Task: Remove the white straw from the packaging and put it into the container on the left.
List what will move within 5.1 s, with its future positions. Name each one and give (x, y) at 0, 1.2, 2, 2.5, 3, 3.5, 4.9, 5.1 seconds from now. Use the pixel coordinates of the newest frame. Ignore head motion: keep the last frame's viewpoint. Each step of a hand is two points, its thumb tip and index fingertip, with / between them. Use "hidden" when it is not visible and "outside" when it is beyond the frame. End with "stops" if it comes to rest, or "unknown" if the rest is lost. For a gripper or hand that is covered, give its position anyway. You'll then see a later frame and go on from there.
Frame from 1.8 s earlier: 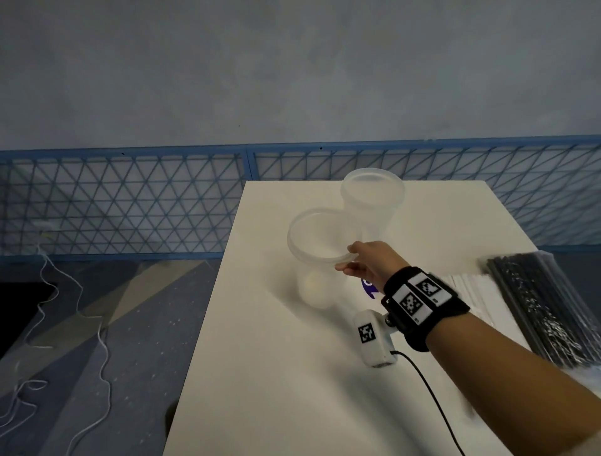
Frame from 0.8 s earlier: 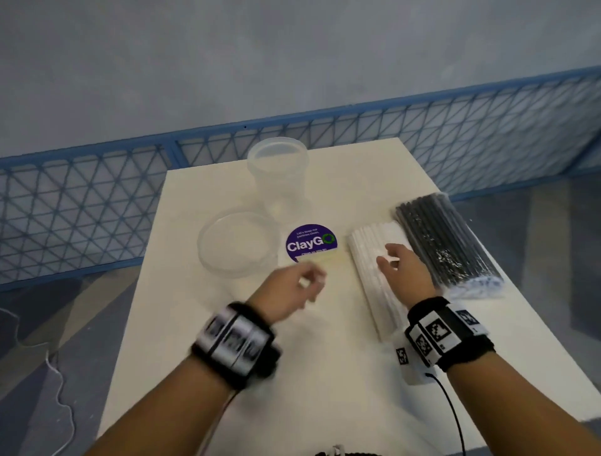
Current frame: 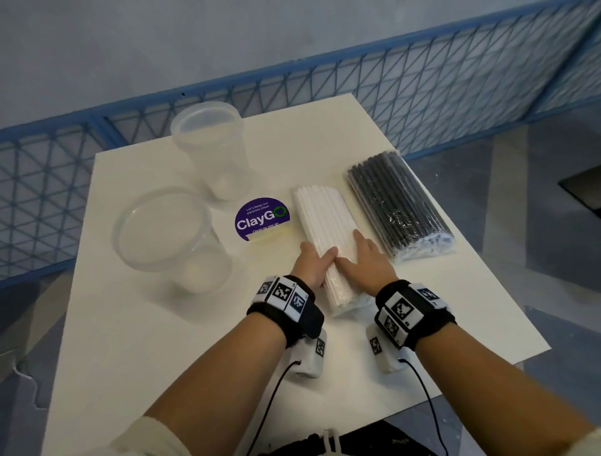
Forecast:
plastic pack of white straws: (331, 244) (250, 291) (235, 294) (233, 296) (229, 296) (228, 295) (226, 317) (230, 313)
left hand: (335, 245)/(318, 247) (261, 296)/(237, 260) (248, 289)/(222, 264) (246, 289)/(220, 265) (242, 289)/(213, 268) (237, 290)/(214, 262) (239, 318)/(221, 280) (232, 317)/(217, 277)
right hand: (336, 255)/(355, 229) (279, 239)/(273, 206) (270, 222)/(270, 229) (269, 242)/(271, 245) (263, 255)/(266, 259) (280, 252)/(277, 249) (246, 156)/(255, 136) (250, 138)/(258, 107)

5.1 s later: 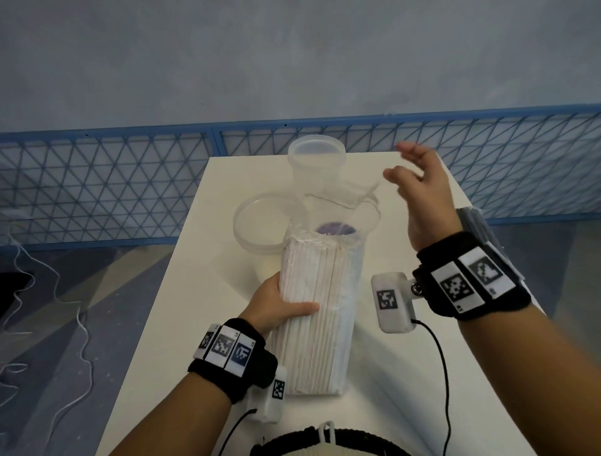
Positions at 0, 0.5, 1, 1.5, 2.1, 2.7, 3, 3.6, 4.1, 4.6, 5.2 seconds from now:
plastic pack of white straws: (319, 307) (312, 303) (245, 310) (241, 306) (245, 295) (253, 289) (243, 295) (228, 295) (228, 287) (214, 281) (214, 284)
bunch of white wrapped straws: hidden hidden hidden hidden (255, 244) (269, 226) (256, 236) (233, 221) (240, 202) (230, 193) (237, 187)
left hand: (322, 309)/(307, 275) (316, 312)/(303, 277) (251, 323)/(244, 283) (245, 315)/(244, 280) (248, 304)/(242, 268) (248, 299)/(241, 268) (246, 290)/(240, 262) (235, 280)/(226, 258) (239, 274)/(227, 254) (225, 267)/(207, 246) (223, 252)/(212, 239)
right hand: (388, 167)/(398, 146) (332, 234)/(313, 227) (246, 253)/(232, 236) (253, 259)/(259, 253) (247, 254)/(264, 241) (254, 207)/(269, 196) (244, 226)/(260, 214) (222, 190)/(235, 185) (220, 192)/(239, 171) (209, 210)/(219, 185) (215, 185)/(222, 177)

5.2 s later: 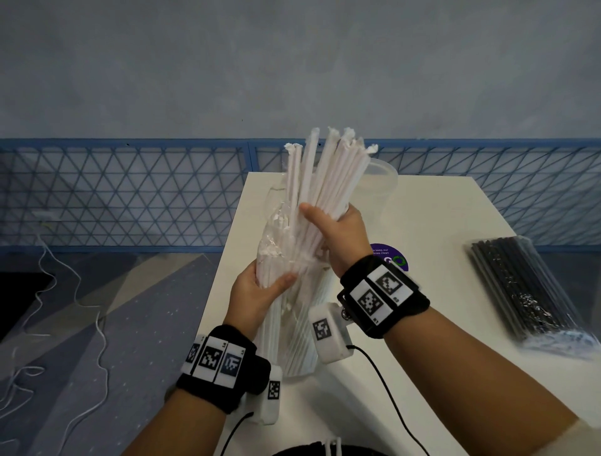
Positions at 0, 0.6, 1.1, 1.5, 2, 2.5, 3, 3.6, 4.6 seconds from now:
plastic pack of white straws: (289, 303) (290, 303) (284, 300) (277, 291) (278, 288) (278, 288) (267, 291) (271, 279) (293, 296)
bunch of white wrapped straws: (321, 209) (332, 200) (359, 166) (390, 159) (375, 167) (387, 169) (403, 177) (381, 173) (352, 214)
left hand: (302, 272)/(285, 257) (296, 276)/(285, 260) (292, 269)/(279, 256) (283, 262)/(263, 251) (280, 255)/(267, 246) (276, 256)/(263, 245) (263, 261)/(252, 253) (266, 254)/(253, 246) (303, 282)/(291, 251)
right hand: (302, 205)/(305, 198) (296, 212)/(300, 210) (318, 176)/(318, 181) (362, 149)/(366, 152) (339, 162)/(344, 168) (365, 148)/(368, 157) (389, 158)/(388, 171) (354, 178)/(369, 169) (280, 266)/(285, 242)

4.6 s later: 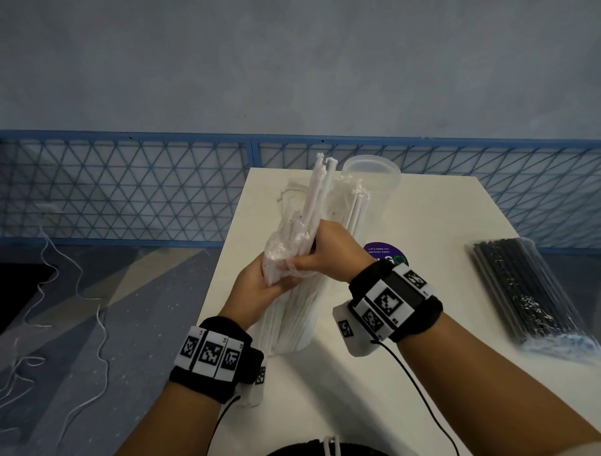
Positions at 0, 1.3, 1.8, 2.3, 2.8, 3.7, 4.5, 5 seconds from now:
plastic pack of white straws: (291, 293) (293, 290) (288, 290) (291, 294) (292, 290) (263, 282) (277, 272) (278, 275)
bunch of white wrapped straws: (308, 226) (311, 223) (304, 223) (305, 238) (326, 184) (387, 174) (339, 216) (339, 218)
left hand: (301, 279)/(290, 248) (294, 271)/(293, 251) (278, 202)/(281, 193) (260, 189)/(258, 198) (292, 277)/(285, 262) (259, 260)/(254, 256) (267, 264)/(266, 262) (268, 267)/(266, 262)
right hand: (279, 263)/(285, 239) (284, 241)/(281, 231) (282, 222)/(273, 211) (276, 255)/(273, 244) (299, 181)/(293, 182) (372, 156)/(371, 162) (324, 193)/(339, 183) (325, 189)/(344, 165)

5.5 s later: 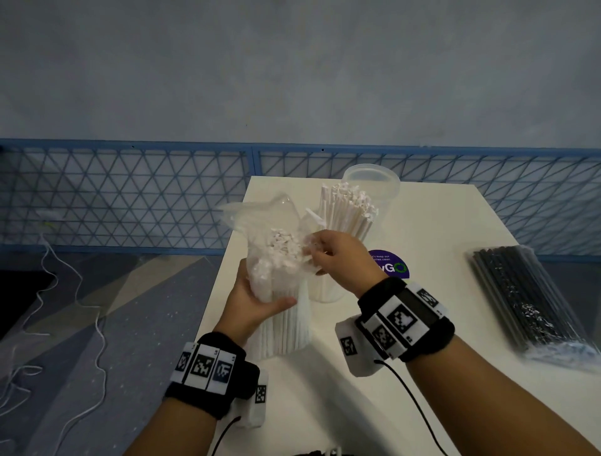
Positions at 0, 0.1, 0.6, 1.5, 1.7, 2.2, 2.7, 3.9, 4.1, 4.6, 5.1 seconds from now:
plastic pack of white straws: (279, 290) (278, 291) (279, 295) (279, 300) (282, 302) (285, 299) (285, 302) (272, 288) (267, 288) (274, 284) (275, 283)
bunch of white wrapped straws: hidden hidden hidden hidden (294, 268) (307, 256) (305, 243) (363, 205) (378, 206) (363, 190) (341, 225)
left hand: (295, 302)/(269, 258) (297, 300)/(266, 254) (291, 293)/(276, 265) (292, 297)/(277, 263) (297, 299)/(278, 264) (298, 282)/(282, 262) (297, 280)/(286, 262) (273, 269)/(261, 260) (261, 265)/(248, 261) (276, 264)/(263, 254) (277, 267)/(265, 253)
right hand: (311, 247)/(304, 242) (310, 258)/(303, 239) (290, 269)/(297, 233) (281, 276)/(290, 252) (277, 280)/(291, 271) (283, 237)/(288, 237) (284, 242)/(285, 239) (383, 174)/(383, 176) (400, 178)/(399, 180) (348, 181)/(361, 173) (334, 190)/(332, 181)

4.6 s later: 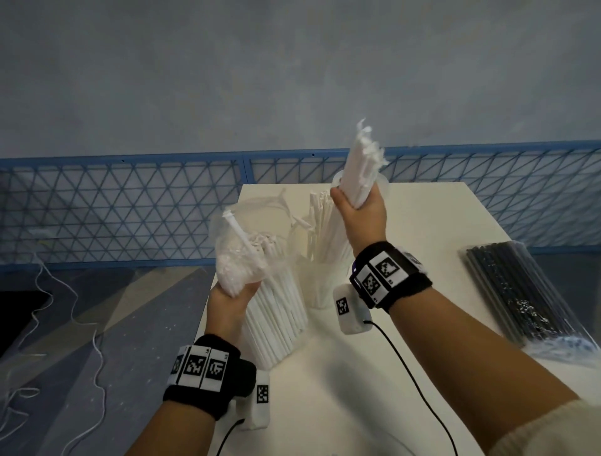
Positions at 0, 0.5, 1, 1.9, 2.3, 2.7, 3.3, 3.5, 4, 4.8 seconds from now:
plastic pack of white straws: (265, 294) (266, 294) (270, 297) (275, 307) (275, 307) (270, 300) (266, 307) (268, 310) (267, 316) (250, 294)
bunch of white wrapped straws: (350, 196) (328, 232) hidden hidden hidden hidden hidden hidden hidden hidden
bunch of white wrapped straws: hidden hidden hidden (287, 271) (289, 269) (298, 250) (300, 247) (292, 262) (357, 189) (392, 145)
left hand: (265, 274)/(254, 264) (267, 277)/(256, 264) (274, 285)/(263, 269) (281, 286)/(273, 264) (276, 280)/(271, 262) (277, 279)/(269, 259) (270, 280)/(263, 265) (279, 279)/(269, 266) (271, 285)/(264, 283) (245, 268)/(232, 260)
right hand: (334, 187)/(347, 179) (319, 198)/(317, 189) (272, 274)/(277, 236) (270, 281)/(288, 268) (268, 258)/(276, 250) (278, 231)/(280, 225) (280, 249)/(281, 236) (274, 287)/(274, 267) (327, 185)/(329, 182) (363, 137)/(375, 132)

